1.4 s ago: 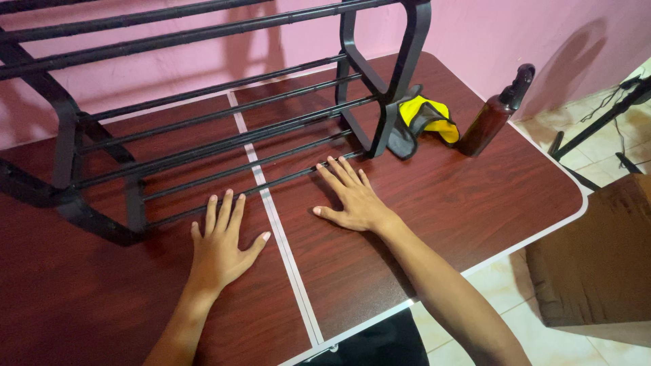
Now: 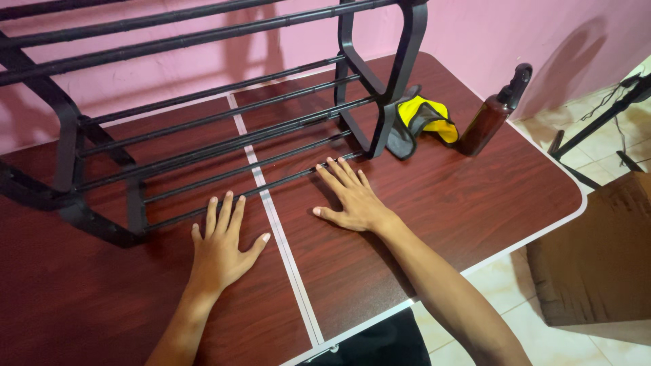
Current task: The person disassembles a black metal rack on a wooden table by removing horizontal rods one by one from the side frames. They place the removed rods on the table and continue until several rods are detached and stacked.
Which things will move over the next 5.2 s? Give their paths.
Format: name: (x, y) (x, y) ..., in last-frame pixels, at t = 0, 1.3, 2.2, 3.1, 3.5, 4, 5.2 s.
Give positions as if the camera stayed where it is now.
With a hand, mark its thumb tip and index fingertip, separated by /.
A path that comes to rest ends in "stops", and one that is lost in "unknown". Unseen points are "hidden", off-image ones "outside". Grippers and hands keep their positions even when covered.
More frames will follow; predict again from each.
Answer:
black shoe rack: (219, 73) (219, 73) (216, 17) (203, 6) outside outside outside
left hand: (266, 240)/(241, 200) (244, 218)/(199, 170) (107, 166)/outside (105, 171)/outside (92, 176)/outside (9, 180)/outside unknown
right hand: (314, 213)/(320, 166) (299, 216)/(298, 161) (363, 120)/(411, 91) (353, 116)/(366, 109) (338, 106)/(380, 84) (212, 101)/(239, 52) unknown

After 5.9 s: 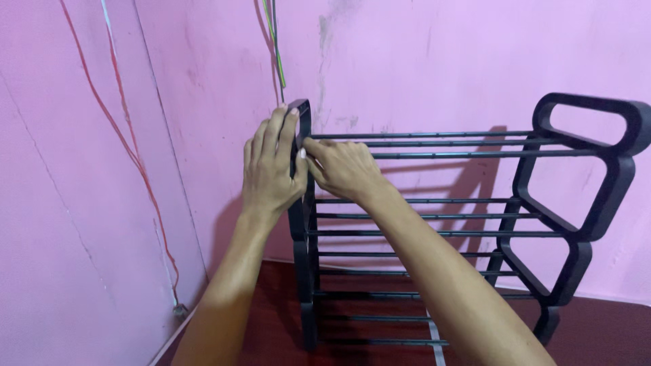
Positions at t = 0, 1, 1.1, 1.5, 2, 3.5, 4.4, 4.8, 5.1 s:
black shoe rack: (427, 219) (430, 222) (427, 222) (422, 228) (422, 228) (430, 234) (425, 232) (421, 237) (408, 243)
black metal rod: (453, 155) (444, 162) (442, 162) (449, 166) (449, 166) (436, 170) (433, 173) (429, 173) (444, 166)
left hand: (300, 155)/(293, 110) (297, 156)/(294, 116) (297, 154)/(295, 117) (323, 161)/(302, 110) (502, 192)/(510, 140) (571, 173)/(576, 166) (579, 171)/(595, 161) (578, 176)/(581, 161) (525, 190)/(529, 143)
right hand: (308, 159)/(311, 150) (308, 167)/(314, 159) (309, 171)/(316, 162) (370, 182)/(375, 149) (579, 178)/(616, 139) (620, 178)/(626, 156) (622, 174)/outside (626, 175)/outside (624, 178)/outside

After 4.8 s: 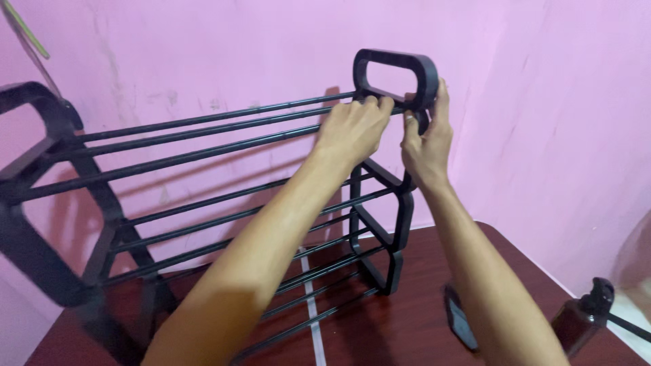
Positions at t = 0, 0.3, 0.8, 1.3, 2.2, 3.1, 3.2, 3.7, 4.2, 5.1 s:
black shoe rack: (249, 219) (242, 227) (238, 217) (234, 207) (238, 206) (241, 210) (234, 211) (232, 204) (223, 205) (223, 203)
black metal rod: (226, 115) (226, 115) (226, 115) (226, 115) (226, 115) (226, 115) (226, 115) (230, 99) (251, 98) (249, 95)
left hand: (380, 121)/(380, 106) (333, 147)/(324, 96) (52, 134)/outside outside outside outside outside outside outside outside
right hand: (412, 115)/(438, 76) (412, 118)/(440, 81) (156, 110)/(164, 97) (59, 144)/(52, 132) (40, 145)/(38, 129) (39, 152)/(62, 152) (60, 124)/(76, 123) (81, 118)/(76, 114) (83, 121)/(84, 119) (82, 121)/(84, 115)

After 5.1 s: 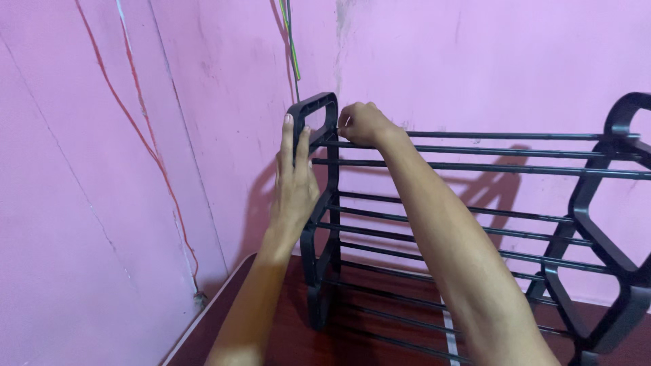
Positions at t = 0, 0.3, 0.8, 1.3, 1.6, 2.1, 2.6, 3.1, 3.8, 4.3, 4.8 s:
black shoe rack: (460, 229) (466, 230) (468, 236) (469, 237) (462, 234) (460, 238) (462, 235) (466, 244) (463, 243) (442, 242) (452, 243)
black metal rod: (486, 135) (491, 137) (496, 144) (497, 143) (494, 140) (488, 131) (488, 139) (511, 134) (510, 144) (563, 144) (517, 135)
left hand: (308, 160)/(306, 125) (318, 139)/(314, 106) (338, 125)/(330, 111) (345, 117)/(344, 100) (337, 120)/(333, 108) (329, 131)/(325, 115) (327, 127)/(323, 114) (327, 126)/(324, 116) (333, 123)/(332, 114) (319, 132)/(320, 122) (334, 125)/(332, 113)
right hand: (342, 133)/(343, 129) (337, 133)/(340, 127) (349, 140)/(346, 136) (350, 143)/(351, 137) (344, 139)/(349, 132) (341, 141)/(347, 141) (336, 140)/(342, 137) (338, 141)/(341, 139) (343, 145)/(346, 144) (365, 129)/(379, 135) (353, 136)/(367, 136)

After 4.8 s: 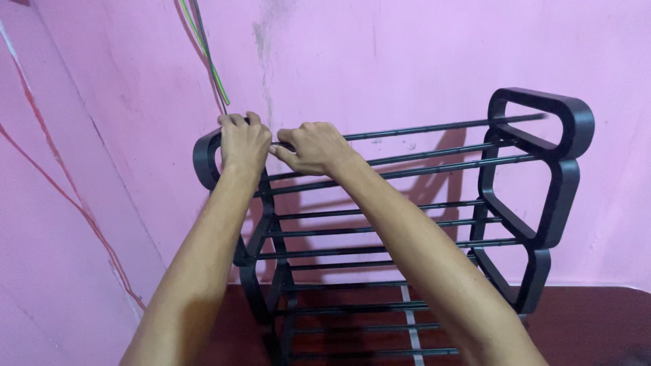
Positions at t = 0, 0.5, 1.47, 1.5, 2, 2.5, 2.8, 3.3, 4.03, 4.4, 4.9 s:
black metal rod: (409, 130) (376, 134) (347, 286) (353, 291) outside outside outside outside stops
black metal rod: (402, 174) (402, 174) (402, 174) (402, 174) (402, 174) (402, 174) (402, 174) (402, 174) (382, 179) (387, 182) (392, 187)
left hand: (257, 140)/(253, 128) (238, 178)/(231, 144) (180, 339)/(165, 299) (187, 345)/(173, 303) outside outside outside (513, 262)/(502, 221) (530, 160)/(552, 138) (525, 166)/(558, 142) (523, 169)/(573, 145)
right hand: (273, 150)/(290, 147) (244, 173)/(257, 159) (327, 292)/(342, 264) (332, 303)/(351, 272) outside outside outside (569, 228)/(611, 206) (566, 163)/(577, 149) (572, 163)/(585, 145) (571, 165)/(586, 147)

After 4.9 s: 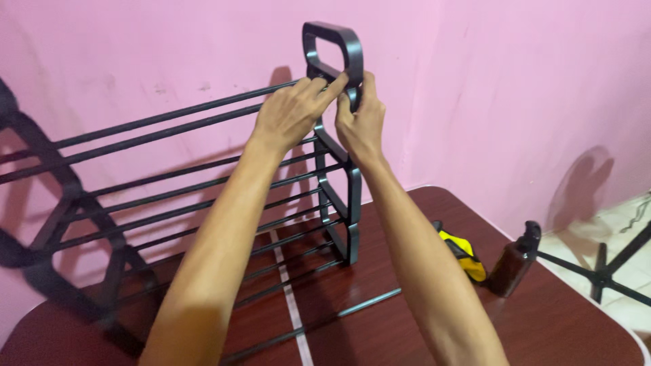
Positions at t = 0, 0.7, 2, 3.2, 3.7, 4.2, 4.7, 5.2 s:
black metal rod: (173, 131) (188, 116) (180, 132) (185, 124) (185, 147) (199, 164) (218, 217) (221, 307)
left hand: (313, 100)/(342, 72) (307, 102)/(347, 67) (320, 96)/(344, 58) (337, 85)/(336, 83) (337, 84)/(332, 94) (325, 111)/(340, 97) (349, 208)/(367, 176) (362, 294)/(389, 266)
right hand: (345, 92)/(352, 73) (344, 89)/(350, 80) (345, 92)/(352, 76) (347, 93)/(350, 78) (348, 92)/(353, 82) (345, 96)/(352, 73) (340, 149)/(378, 99) (372, 220)/(396, 181)

